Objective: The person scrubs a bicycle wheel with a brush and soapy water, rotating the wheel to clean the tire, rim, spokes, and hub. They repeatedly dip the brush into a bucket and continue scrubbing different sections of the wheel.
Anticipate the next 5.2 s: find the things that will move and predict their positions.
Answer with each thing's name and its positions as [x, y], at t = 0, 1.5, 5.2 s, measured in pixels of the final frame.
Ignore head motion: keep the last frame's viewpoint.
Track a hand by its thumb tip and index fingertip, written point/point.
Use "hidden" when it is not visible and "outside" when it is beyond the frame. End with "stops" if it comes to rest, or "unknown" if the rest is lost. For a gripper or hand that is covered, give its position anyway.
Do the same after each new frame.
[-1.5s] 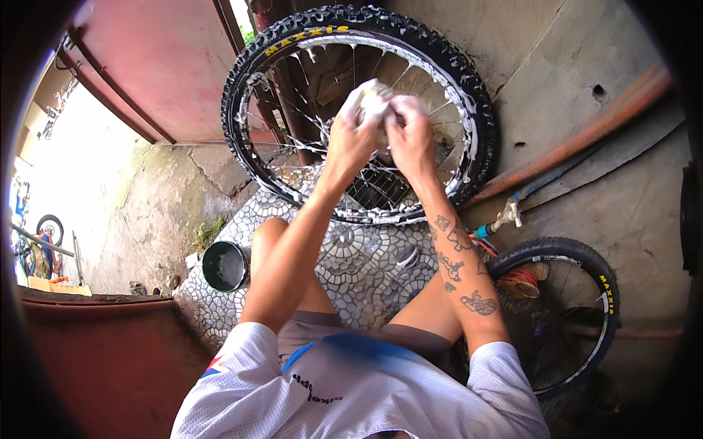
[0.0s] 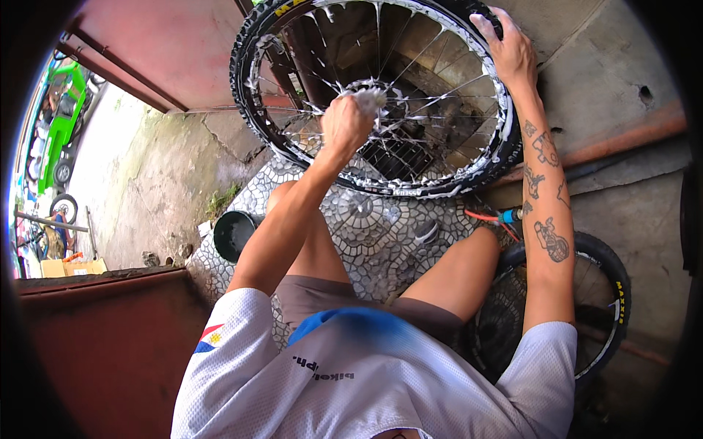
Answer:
foamy yellow-green sponge: [368, 103] [239, 232] [320, 106]
left hand: [363, 110]/[371, 106] [239, 229]/[236, 233] [324, 106]/[327, 105]
right hand: [475, 17]/[488, 7] [509, 21]/[509, 10] unknown

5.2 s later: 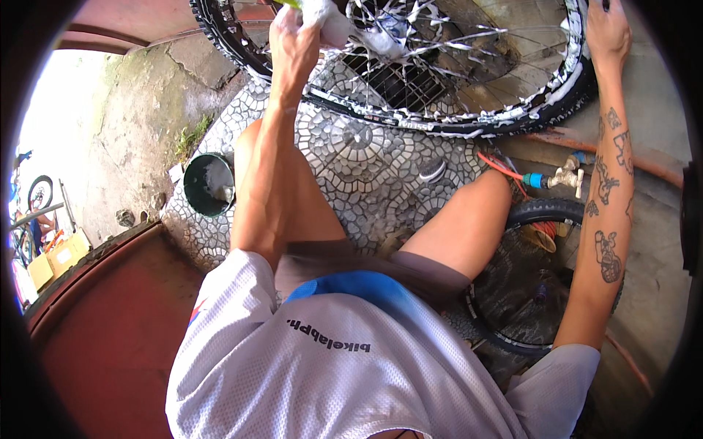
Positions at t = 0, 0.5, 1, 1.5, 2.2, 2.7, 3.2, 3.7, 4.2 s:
soapy bicycle wheel with knobby tire: hidden hidden [398, 23] [401, 21] [397, 9] [394, 4] [407, 8] [410, 16] [400, 20]
foamy yellow-green sponge: [319, 15] [346, 11] [328, 47] [310, 40] [343, 47] [326, 42] [266, 36] [333, 17] [319, 8]
left hand: [325, 15]/[328, 14] [341, 2]/outside [317, 46]/[315, 38] [319, 36]/[313, 32] [335, 40]/[332, 38] [333, 41]/[325, 34] [266, 25]/[264, 24] [335, 11]/[334, 3] [337, 8]/[332, 0]

